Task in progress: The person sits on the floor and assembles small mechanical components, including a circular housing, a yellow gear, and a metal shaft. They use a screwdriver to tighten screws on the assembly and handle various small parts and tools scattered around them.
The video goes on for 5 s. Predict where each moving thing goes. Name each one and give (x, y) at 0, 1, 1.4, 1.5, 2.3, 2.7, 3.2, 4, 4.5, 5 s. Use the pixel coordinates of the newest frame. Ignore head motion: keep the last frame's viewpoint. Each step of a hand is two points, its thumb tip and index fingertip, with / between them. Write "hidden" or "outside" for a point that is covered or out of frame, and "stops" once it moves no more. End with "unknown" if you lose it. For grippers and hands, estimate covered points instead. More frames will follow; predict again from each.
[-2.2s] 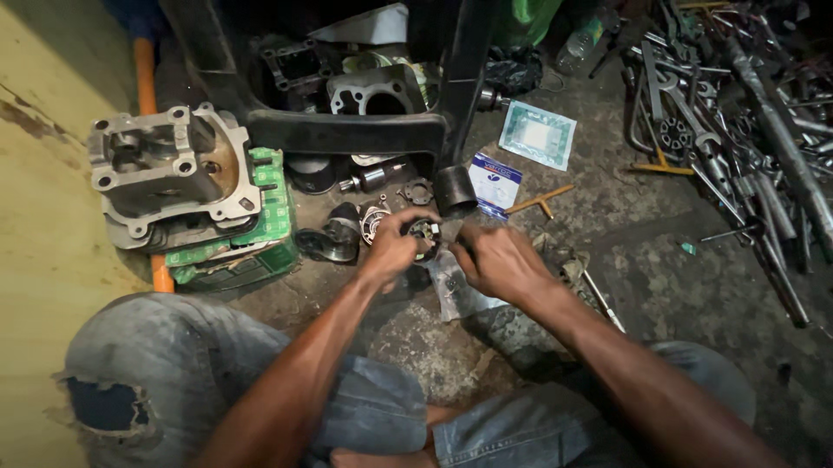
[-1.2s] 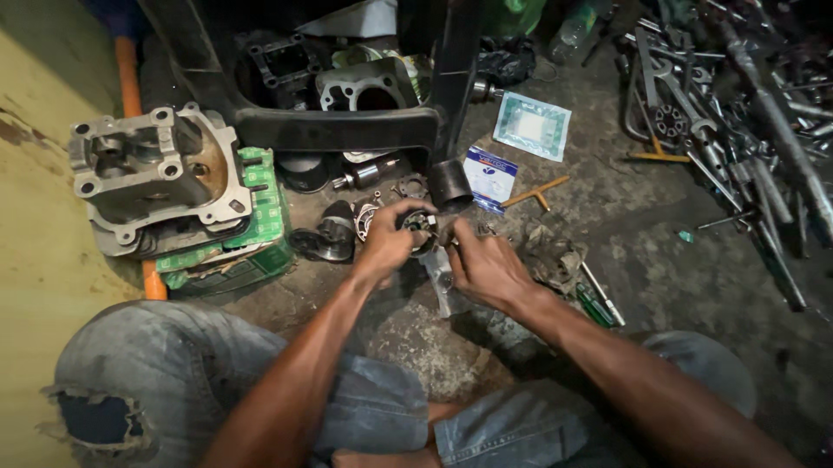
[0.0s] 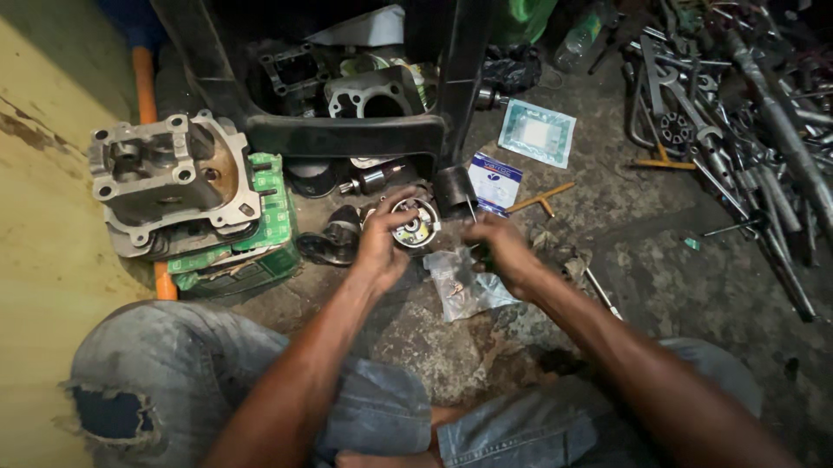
circular metal housing with yellow insert: (414, 224) (433, 239) (432, 233) (434, 234) (433, 232) (436, 234) (434, 235) (405, 236) (416, 272) (416, 272)
small green-handled screwdriver: (475, 224) (469, 220) hidden hidden hidden hidden hidden (453, 274) (476, 231) (474, 233)
left hand: (413, 213)/(415, 188) (431, 247)/(433, 218) (438, 237)/(434, 210) (438, 238)/(434, 211) (446, 243)/(436, 215) (444, 244)/(435, 215) (444, 244)/(436, 214) (412, 203)/(414, 210) (437, 227)/(441, 229) (447, 249)/(451, 247)
right hand: (468, 231)/(459, 229) (457, 231)/(456, 225) (456, 230)/(450, 232) (458, 230)/(451, 232) (456, 230)/(453, 235) (456, 231)/(453, 237) (454, 230)/(454, 239) (464, 303)/(446, 276) (462, 258)/(461, 249) (449, 260)/(451, 250)

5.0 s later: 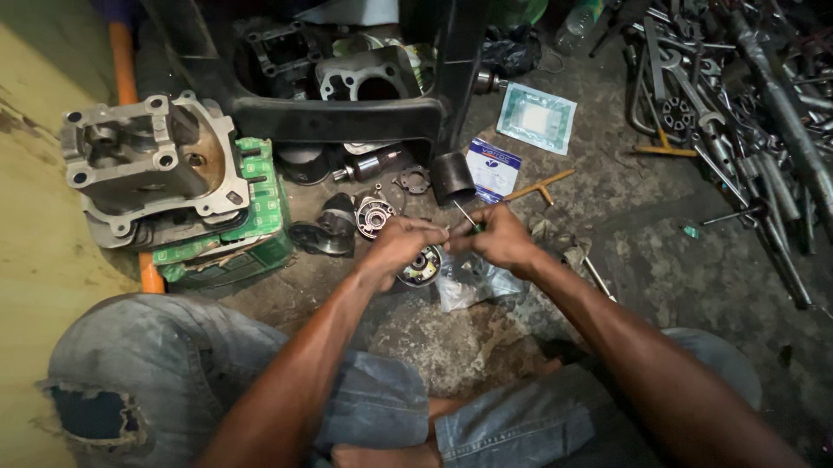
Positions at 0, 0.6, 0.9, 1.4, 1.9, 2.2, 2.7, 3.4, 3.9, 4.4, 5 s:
small green-handled screwdriver: (471, 221) (457, 259) (456, 259) (453, 260) (462, 242) (478, 209) stops
left hand: (444, 237)/(448, 235) (433, 238)/(433, 239) (429, 241)/(436, 238) (432, 235)/(431, 237) (429, 232)/(430, 233) (450, 234)/(451, 233) (453, 240)/(453, 237) (455, 231)/(452, 233) (449, 242)/(448, 239) (449, 235)/(448, 230) (446, 231)/(444, 227)
right hand: (445, 249)/(448, 239) (454, 270)/(454, 266) (457, 273)/(455, 267) (455, 280)/(458, 266) (447, 263)/(456, 257) (457, 222)/(457, 225) (457, 227)/(456, 226) (459, 229)/(456, 214) (460, 230)/(450, 226) (456, 227)/(451, 227) (452, 226)/(450, 225)

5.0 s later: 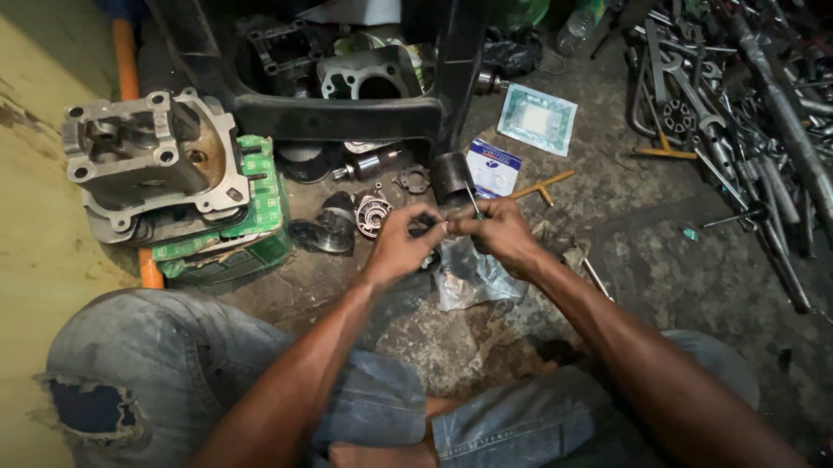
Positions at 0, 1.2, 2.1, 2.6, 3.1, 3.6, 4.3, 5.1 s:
circular metal housing with yellow insert: (428, 260) (428, 260) (428, 260) (428, 260) (428, 260) (428, 260) (428, 260) (426, 232)
small green-handled screwdriver: (476, 209) (448, 266) (474, 206) (483, 203) (480, 207) (481, 207) (475, 225) (502, 187)
small carbon brush with copper wire: (445, 224) hidden (445, 226) (450, 223) (452, 228) (454, 229) (456, 244) hidden
left hand: (445, 231)/(444, 227) (413, 199)/(415, 210) (439, 233)/(445, 234) (447, 228)/(445, 225) (455, 232)/(450, 230) (453, 236)/(446, 237) (450, 251)/(454, 249) (432, 238)/(441, 212)
right hand: (452, 227)/(450, 225) (450, 288)/(460, 276) (467, 220)/(461, 209) (457, 227)/(456, 215) (456, 231)/(458, 222) (457, 232)/(458, 209) (461, 245)/(450, 231) (489, 204)/(482, 205)

